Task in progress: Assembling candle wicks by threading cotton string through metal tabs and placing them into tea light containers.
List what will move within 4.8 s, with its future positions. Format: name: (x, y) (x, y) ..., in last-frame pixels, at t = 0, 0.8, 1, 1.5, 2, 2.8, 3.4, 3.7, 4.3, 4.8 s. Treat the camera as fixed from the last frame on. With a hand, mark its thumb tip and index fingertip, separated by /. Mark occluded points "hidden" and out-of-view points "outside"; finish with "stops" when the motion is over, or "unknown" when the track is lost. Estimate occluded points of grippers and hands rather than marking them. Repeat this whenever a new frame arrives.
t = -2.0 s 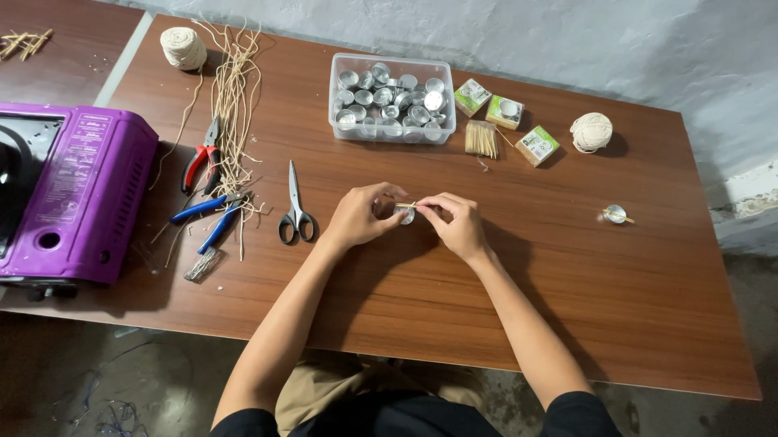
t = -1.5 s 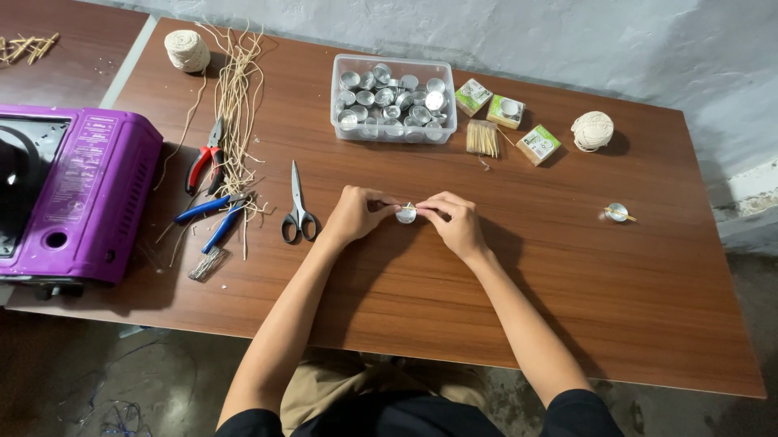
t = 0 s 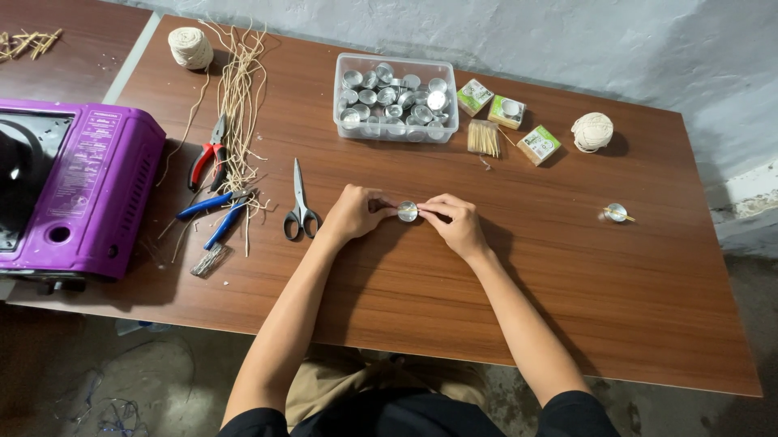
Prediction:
metal tea light cup with wick and toothpicks: (407, 211) (406, 212) (407, 212) (406, 212) (450, 207) (584, 203) stops
right hand: (420, 212)/(417, 207) (418, 212)/(415, 210) (418, 213)/(415, 208) (407, 231)/(407, 199) (448, 222)/(450, 197) (580, 218)/(587, 195) (607, 224)/(615, 191) (617, 223)/(621, 200) (607, 217)/(612, 193) (605, 218)/(608, 194)

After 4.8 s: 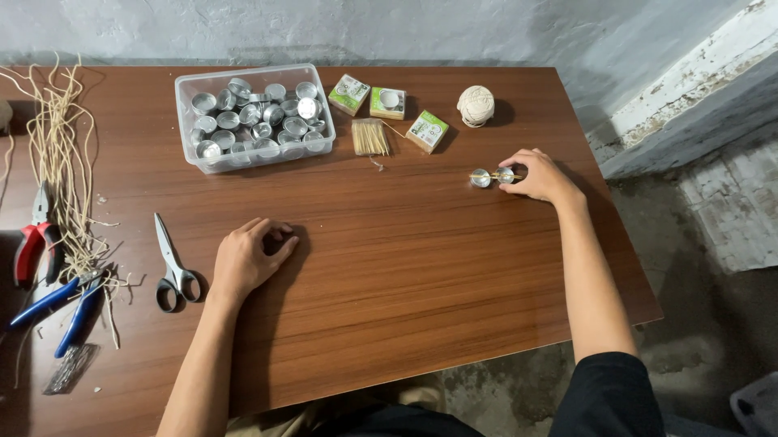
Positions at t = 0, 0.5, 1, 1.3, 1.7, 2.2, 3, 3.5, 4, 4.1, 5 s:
empty metal tea light cup: (308, 108) (308, 108) (308, 108) (308, 108) (308, 108) (304, 107) (288, 147) (313, 231) (309, 244) (309, 245) (307, 239)
left hand: (296, 244)/(286, 234) (296, 244)/(286, 234) (294, 243)/(285, 233) (293, 245)/(285, 233) (269, 225)/(265, 224) (262, 226)/(262, 221) (261, 223)/(261, 219) (301, 257)/(292, 225) (303, 260)/(302, 233) stops
right hand: (501, 193)/(500, 168) (498, 193)/(499, 169) (498, 193)/(497, 168) (495, 196)/(498, 166) (434, 150)/(440, 122) (303, 109)/(292, 94) (283, 171)/(271, 135) (313, 249)/(320, 215) (310, 259)/(312, 226) (308, 260)/(310, 227) (311, 253)/(313, 250)

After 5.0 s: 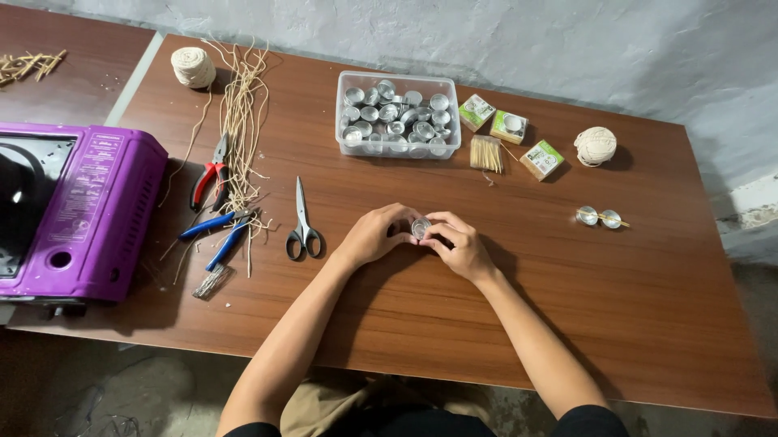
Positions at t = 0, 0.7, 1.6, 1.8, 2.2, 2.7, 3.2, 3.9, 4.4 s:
empty metal tea light cup: (421, 228) (420, 230) (414, 239) (415, 236) (413, 244) (413, 237) (397, 215) stops
left hand: (417, 242)/(419, 218) (415, 239)/(421, 220) (415, 260)/(424, 227) (416, 256)/(424, 226) (411, 261)/(424, 231) (414, 258)/(420, 227) (398, 232)/(396, 205) stops
right hand: (422, 241)/(425, 239) (423, 242)/(426, 239) (424, 249)/(421, 246) (425, 247)/(422, 245) (422, 250)/(421, 248) (422, 248)/(420, 245) (484, 197)/(490, 190) (494, 173)/(501, 172) (506, 187)/(507, 185)

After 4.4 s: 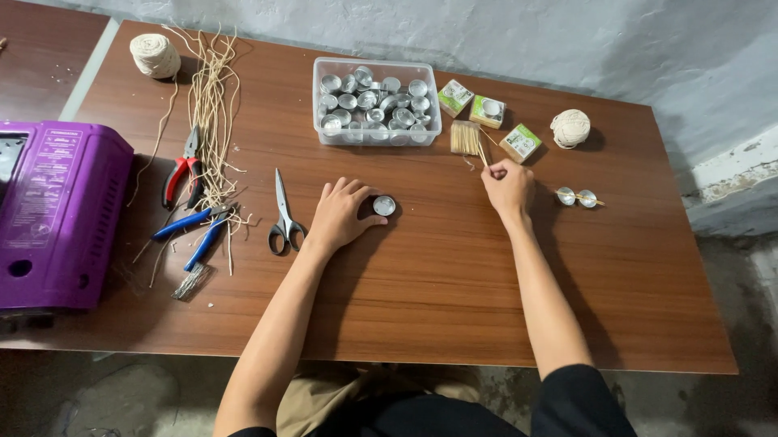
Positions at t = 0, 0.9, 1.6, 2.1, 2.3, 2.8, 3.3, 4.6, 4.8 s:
pair of wooden toothpicks: (483, 155) (419, 227) (422, 226) (407, 243) (409, 244) stops
black-handled scissors: (284, 218) (284, 218) (284, 218) (284, 218) (284, 218) (275, 220) (279, 224) (203, 285) (203, 285)
small clear packet of metal pieces: (191, 283) (191, 283) (191, 283) (191, 283) (191, 283) (191, 283) (191, 283) (257, 241) (272, 233)
left hand: (385, 224)/(378, 194) (419, 220)/(418, 208) (422, 223)/(417, 214) (242, 260)/(229, 252) (235, 272)/(220, 275) (247, 252)/(237, 248) (254, 210)/(248, 199) (237, 264)/(235, 253) (259, 250)/(258, 240)
right hand: (488, 171)/(489, 169) (421, 239)/(423, 238) (424, 230)/(422, 227) (417, 243)/(416, 240) (379, 255)/(376, 247) (278, 238)/(297, 228) (300, 233)/(296, 207) (260, 263)/(243, 235) (270, 236)/(260, 228)

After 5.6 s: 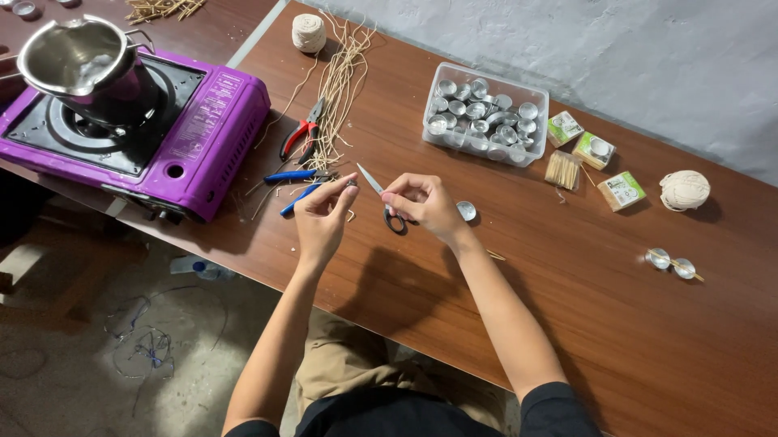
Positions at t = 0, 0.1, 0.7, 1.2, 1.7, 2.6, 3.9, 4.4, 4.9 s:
black-handled scissors: (385, 199) (385, 199) (385, 199) (395, 199) (405, 227) (426, 228) (420, 234) (447, 213) (444, 216)
small clear packet of metal pieces: (351, 183) (352, 183) (358, 193) (354, 188) (363, 186) (401, 208) (400, 214) (386, 202) (375, 192)
left hand: (360, 188)/(357, 173) (357, 188)/(356, 175) (362, 198)/(356, 188) (362, 195)/(352, 181) (367, 192)/(359, 181) (403, 212)/(406, 203) (406, 214)/(409, 210) (379, 183)/(376, 181) (375, 169)/(367, 163)
right hand: (383, 196)/(382, 194) (385, 195)/(382, 194) (394, 195)/(395, 192) (394, 217)/(407, 198) (415, 246)/(411, 231) (405, 258)/(412, 258) (408, 251)/(414, 271) (435, 231)/(424, 239) (426, 241)/(425, 231)

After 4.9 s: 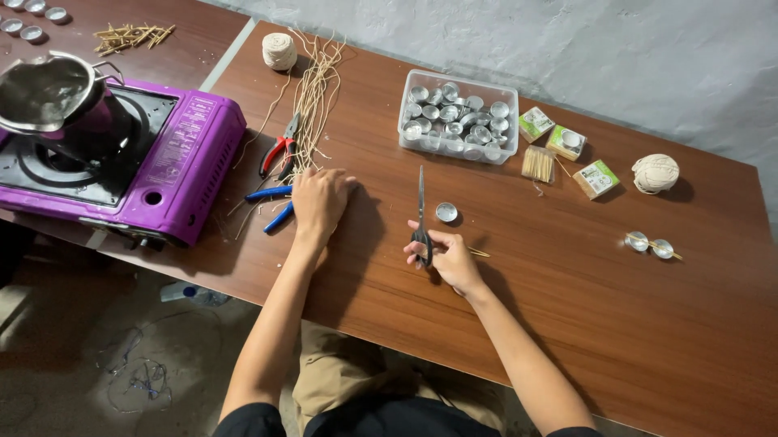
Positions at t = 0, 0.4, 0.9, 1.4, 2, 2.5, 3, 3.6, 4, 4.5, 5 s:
black-handled scissors: (421, 220) (408, 229) (303, 231) (300, 234) (304, 239) stops
left hand: (353, 179)/(344, 174) (417, 260)/(401, 229) (316, 256)/(296, 241) (314, 258)/(290, 243) (396, 239)/(394, 225) (435, 226)/(431, 219) (485, 233)/(482, 226) (480, 236)/(479, 226) (479, 240)/(476, 230) (485, 246)/(482, 235) (487, 246)/(484, 235)
right hand: (408, 245)/(406, 235) (404, 258)/(394, 253) (404, 227)/(382, 209) (409, 224)/(405, 231) (417, 226)/(422, 228) (479, 254)/(485, 244) (487, 251)/(493, 243) (492, 251)/(496, 246) (494, 250)/(496, 239) (505, 243)/(505, 240) (498, 243)/(499, 242)

